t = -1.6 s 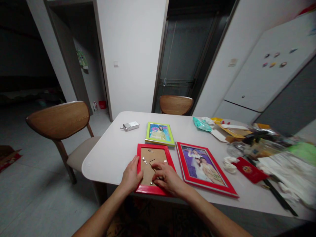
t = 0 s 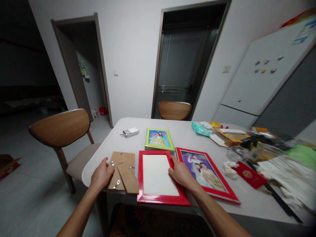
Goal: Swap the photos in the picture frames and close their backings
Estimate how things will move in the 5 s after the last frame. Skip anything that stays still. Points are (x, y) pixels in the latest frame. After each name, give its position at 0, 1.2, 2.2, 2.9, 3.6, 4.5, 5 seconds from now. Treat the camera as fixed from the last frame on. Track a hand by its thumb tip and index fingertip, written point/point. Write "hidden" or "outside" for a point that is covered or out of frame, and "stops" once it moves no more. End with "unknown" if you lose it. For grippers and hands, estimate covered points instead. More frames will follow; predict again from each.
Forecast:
wedding photo with white backing paper: (159, 174) (140, 171) (142, 169) (146, 160) (161, 171) stops
left hand: (113, 167)/(109, 158) (125, 179)/(123, 167) (133, 180)/(131, 166) (137, 161)/(137, 156) (152, 185)/(150, 170) (129, 191)/(128, 172) (114, 190)/(115, 174)
right hand: (172, 168)/(171, 156) (173, 170)/(171, 168) (148, 169)/(144, 165) (153, 167)/(150, 171) (169, 169)/(163, 161) (162, 169)/(161, 162) (124, 188)/(124, 172)

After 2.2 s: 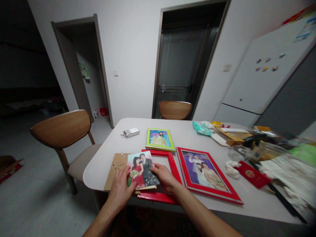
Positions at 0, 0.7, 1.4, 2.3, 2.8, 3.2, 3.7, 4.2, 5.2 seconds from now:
brown frame backing board: (120, 170) (120, 170) (120, 170) (122, 172) (122, 172) (151, 170) (158, 172) stops
wedding photo with white backing paper: (142, 170) (146, 160) (162, 172) (158, 173) (160, 174) (160, 174) hidden hidden hidden
left hand: (133, 181)/(131, 167) (137, 161)/(138, 157) (153, 186)/(151, 170) (130, 192)/(129, 172) (115, 191)/(116, 175) (149, 192)/(146, 171) (157, 194)/(153, 177) (157, 207)/(152, 178) (158, 204)/(150, 182)
right hand: (149, 169)/(145, 165) (153, 167)/(150, 171) (170, 169)/(164, 162) (162, 169)/(162, 162) (125, 189)/(125, 173) (166, 185)/(158, 170) (168, 187)/(163, 177) (168, 181)/(164, 174) (172, 172)/(168, 172)

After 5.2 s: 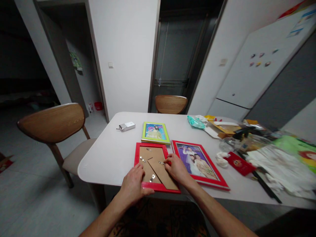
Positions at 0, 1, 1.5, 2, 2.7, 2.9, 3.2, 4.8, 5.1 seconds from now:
red picture frame: (154, 166) (154, 165) (153, 167) (153, 166) (164, 154) (178, 151) (191, 152) (198, 157) (199, 155)
brown frame backing board: (154, 165) (154, 165) (154, 165) (154, 165) (161, 152) hidden hidden hidden hidden
wedding photo with white backing paper: hidden hidden hidden hidden hidden hidden (190, 151) (198, 157) (199, 155)
crumpled white tissue: (222, 159) (222, 159) (222, 159) (222, 159) (222, 159) (222, 159) (222, 159) (224, 150) (231, 149)
left hand: (153, 194)/(146, 174) (149, 195)/(145, 180) (150, 197)/(145, 181) (149, 197)/(146, 181) (162, 177)/(160, 174) (179, 175)/(171, 161) (185, 167)/(173, 147) (187, 177)/(186, 160) unknown
right hand: (167, 163)/(163, 164) (143, 159)/(143, 162) (148, 152)/(147, 152) (151, 147)/(151, 148) (163, 163)/(156, 165) (174, 161)/(170, 156) (204, 155)/(203, 148) (222, 146)/(218, 144) (245, 152)/(233, 146)

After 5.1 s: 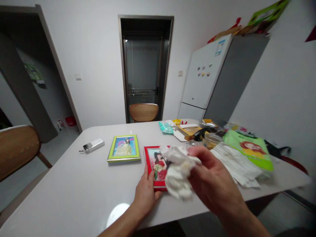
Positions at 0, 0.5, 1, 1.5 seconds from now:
crumpled white tissue: (179, 170) (189, 170) (196, 170) hidden

